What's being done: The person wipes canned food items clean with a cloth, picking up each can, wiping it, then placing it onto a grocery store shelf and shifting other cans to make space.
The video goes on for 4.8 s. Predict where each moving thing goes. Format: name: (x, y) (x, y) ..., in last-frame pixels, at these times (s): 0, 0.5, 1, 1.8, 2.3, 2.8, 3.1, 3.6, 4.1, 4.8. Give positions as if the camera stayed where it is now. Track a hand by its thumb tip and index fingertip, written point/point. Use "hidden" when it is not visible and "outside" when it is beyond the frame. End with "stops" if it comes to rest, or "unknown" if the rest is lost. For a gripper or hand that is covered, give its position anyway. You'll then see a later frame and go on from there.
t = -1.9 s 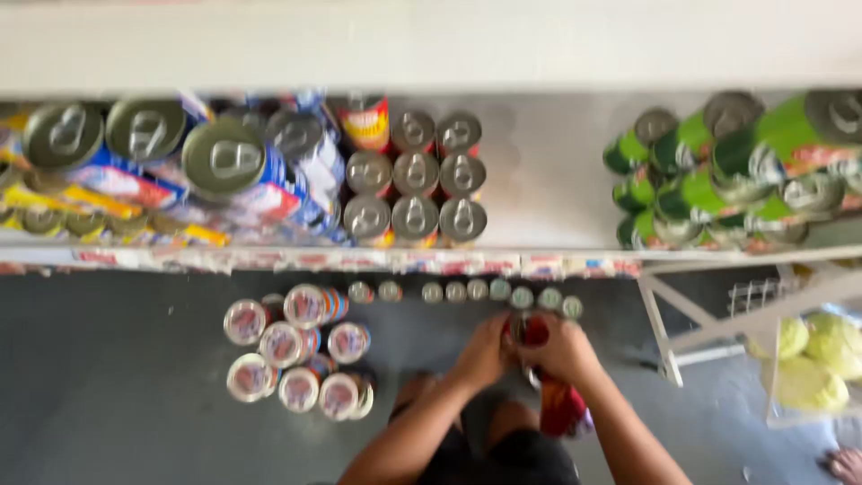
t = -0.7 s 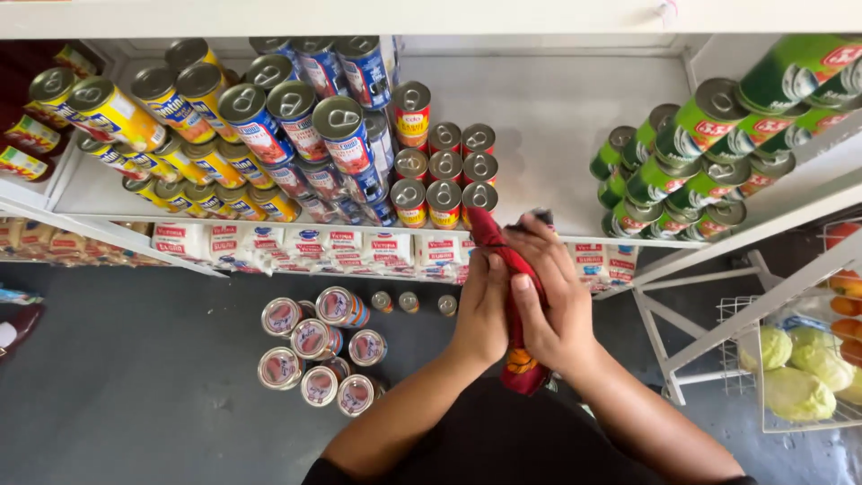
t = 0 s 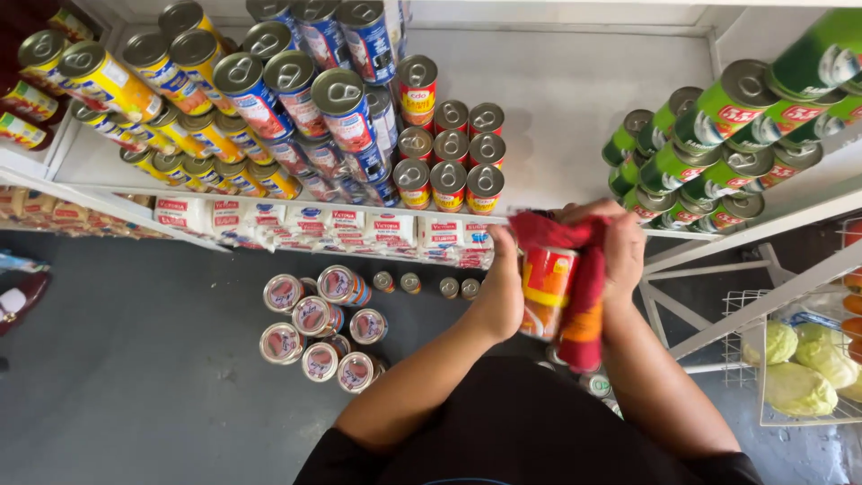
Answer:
red and yellow food can: (544, 290) (523, 286) (525, 287) (492, 304) (479, 290) (499, 292) (504, 315) (496, 301) (479, 281) (471, 259)
red patterned cloth: (580, 280) (544, 293) (541, 312) (505, 300) (511, 291) (521, 319) (541, 312) (524, 320) (489, 287) (489, 286)
left hand: (493, 232)/(549, 231) (474, 233)/(534, 229) (477, 239)/(538, 242) (443, 256)/(491, 242) (426, 252)/(477, 237) (465, 259)/(497, 238) (449, 252)/(506, 240) (455, 245)/(509, 245) (449, 239)/(478, 221) (477, 226)/(458, 216)
right hand: (627, 216)/(578, 220) (567, 205)/(550, 226) (549, 245)/(547, 244) (508, 288)/(499, 262) (516, 256)/(498, 225) (510, 237)/(491, 233) (561, 243)/(513, 256) (526, 232)/(503, 247) (489, 262)/(488, 221) (499, 267)/(503, 220)

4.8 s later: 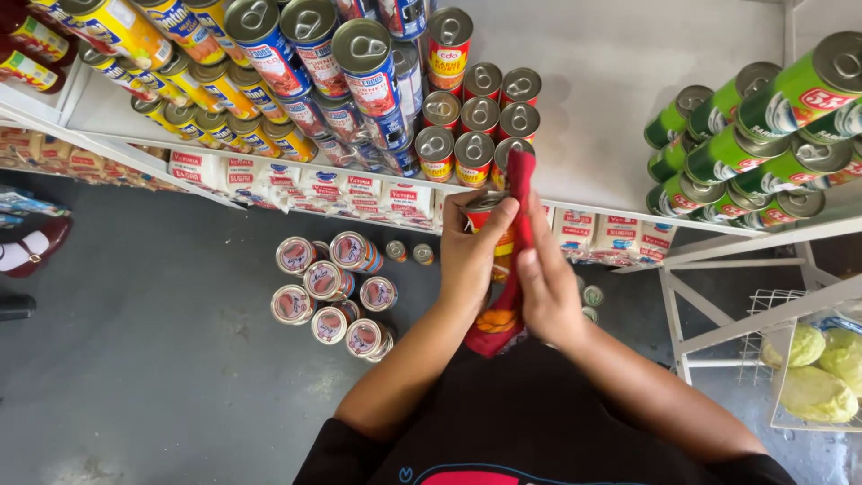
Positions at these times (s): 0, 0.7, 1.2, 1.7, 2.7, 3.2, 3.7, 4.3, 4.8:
red and yellow food can: (493, 238) (497, 243) (502, 241) (501, 235) (500, 254) (504, 254) (502, 244) (500, 265) (490, 266)
red patterned cloth: (512, 269) (506, 263) (511, 276) (518, 275) (507, 237) (526, 280) (527, 279) (505, 248) (556, 298)
left hand: (503, 204)/(482, 190) (476, 211)/(494, 203) (474, 209)/(491, 212) (467, 206)/(507, 198) (473, 219)/(503, 215) (478, 215)/(495, 200) (474, 211)/(498, 196) (476, 219)/(496, 203) (531, 273)/(475, 214)
right hand: (524, 250)/(533, 198) (512, 267)/(519, 214) (529, 249)/(521, 208) (529, 242)/(535, 198) (518, 261)/(517, 216) (539, 244)/(537, 196) (541, 279)/(547, 225) (518, 268)/(512, 215) (569, 228)/(540, 229)

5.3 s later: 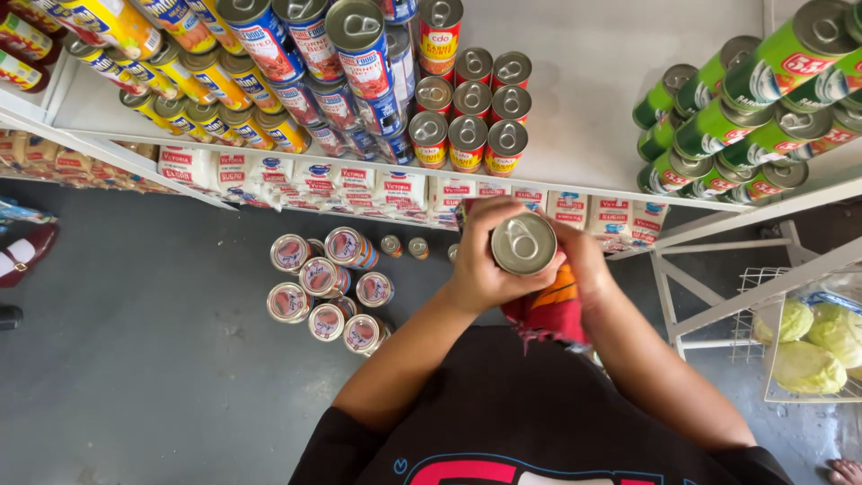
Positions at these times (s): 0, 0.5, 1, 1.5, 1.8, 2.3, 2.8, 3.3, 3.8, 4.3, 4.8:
red and yellow food can: (523, 247) (502, 242) (507, 248) (528, 252) (521, 249) (530, 249) (512, 250) (550, 270) (523, 252) (524, 243) (511, 228)
red patterned cloth: (550, 304) (559, 305) (583, 276) (553, 326) (577, 293) (554, 330) (563, 321) (585, 324) (564, 298) (541, 242) (564, 247)
left hand: (555, 257)/(509, 203) (541, 250)/(488, 207) (550, 252)/(492, 210) (561, 264)/(508, 214) (562, 261)/(510, 208) (564, 275)/(520, 212) (549, 265)/(503, 212) (577, 294)/(545, 233) (561, 269)/(514, 217) (560, 263)/(518, 200) (551, 261)/(498, 168)
right hand: (548, 216)/(528, 217) (550, 228)/(531, 233) (569, 206)/(541, 215) (557, 225)/(532, 226) (583, 212)/(559, 210) (553, 242)/(526, 236) (554, 244)/(530, 239) (570, 233)/(550, 240) (556, 225)/(532, 228) (560, 230)/(556, 193) (586, 243)/(570, 220)

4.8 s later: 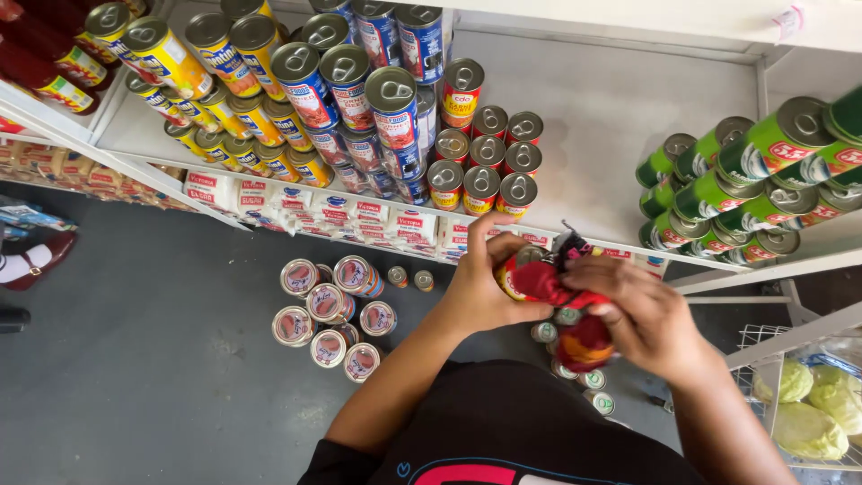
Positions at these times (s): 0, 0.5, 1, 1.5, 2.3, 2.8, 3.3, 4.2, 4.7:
red and yellow food can: (520, 275) (540, 299) (528, 295) (531, 293) (538, 300) (539, 296) (530, 290) (526, 286) (518, 298)
red patterned cloth: (570, 299) (568, 282) (546, 280) (570, 289) (575, 294) (575, 297) (665, 287) (570, 288) (571, 310)
left hand: (556, 308)/(510, 219) (564, 332)/(532, 241) (559, 328)/(524, 244) (557, 328)/(525, 244) (557, 337)/(526, 252) (558, 333)/(531, 251) (550, 324)/(524, 244) (550, 321)/(516, 241) (543, 335)/(512, 255)
right hand: (591, 296)/(577, 274) (583, 275)/(571, 256) (579, 307)/(553, 284) (574, 317)/(566, 291) (579, 321)/(568, 293) (571, 323)/(560, 292) (567, 322)/(560, 291) (573, 292)/(551, 270) (571, 315)/(548, 294)

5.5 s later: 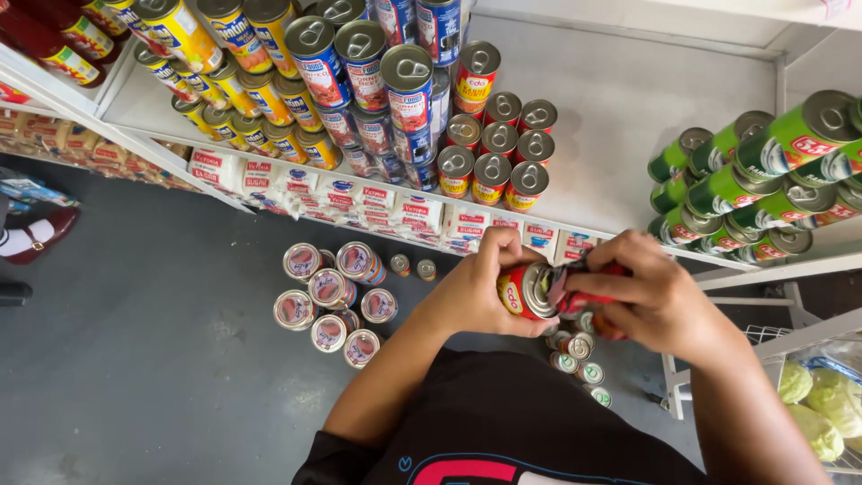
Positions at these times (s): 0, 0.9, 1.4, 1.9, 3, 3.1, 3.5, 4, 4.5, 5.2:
red and yellow food can: (525, 291) (539, 308) (530, 303) (539, 313) (531, 307) (528, 300) (514, 267) (518, 264) (520, 267) (522, 271)
red patterned cloth: (586, 290) (586, 280) (586, 306) (593, 309) (567, 288) (571, 279) (529, 283) (548, 259) (595, 240) (564, 241)
left hand: (550, 334)/(519, 253) (556, 346)/(532, 261) (553, 342)/(519, 273) (562, 352)/(532, 282) (555, 340)/(521, 270) (556, 335)/(515, 265) (498, 229)/(504, 205) (491, 229)/(516, 205) (492, 248)/(525, 232) (503, 236)/(516, 212)
right hand: (597, 308)/(564, 289) (597, 311)/(562, 290) (604, 319)/(577, 294) (615, 331)/(582, 302) (567, 302)/(549, 277) (574, 276)/(562, 247) (546, 258)/(546, 214) (566, 226)/(571, 173) (656, 241)/(710, 171) (540, 257)/(585, 188)

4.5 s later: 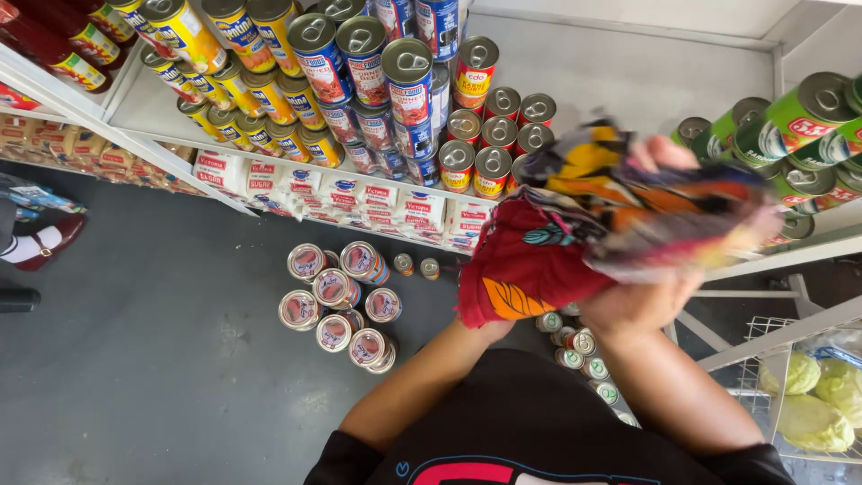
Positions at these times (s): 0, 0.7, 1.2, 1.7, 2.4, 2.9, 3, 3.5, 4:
red and yellow food can: (519, 260) (522, 264) (521, 258) (523, 251) (496, 229) (514, 235) (517, 237) (511, 258) (515, 245)
red patterned cloth: (593, 229) (563, 233) (563, 230) (578, 224) (536, 284) (544, 276) (558, 233) (578, 242) (559, 255)
left hand: (492, 244)/(524, 227) (502, 230)/(515, 206) (495, 218)/(513, 199) (542, 246)/(507, 212) (509, 237)/(496, 195) (504, 227)/(501, 194) (498, 224)/(506, 197) (513, 245)/(505, 207) (548, 261)/(497, 207)
right hand: (652, 228)/(703, 158) (539, 248)/(581, 179) (549, 223)/(555, 182) (565, 229)/(597, 187) (522, 306)/(527, 275) (550, 295)/(547, 258) (552, 250)/(567, 212) (580, 250)/(595, 213) (581, 235)/(558, 218)

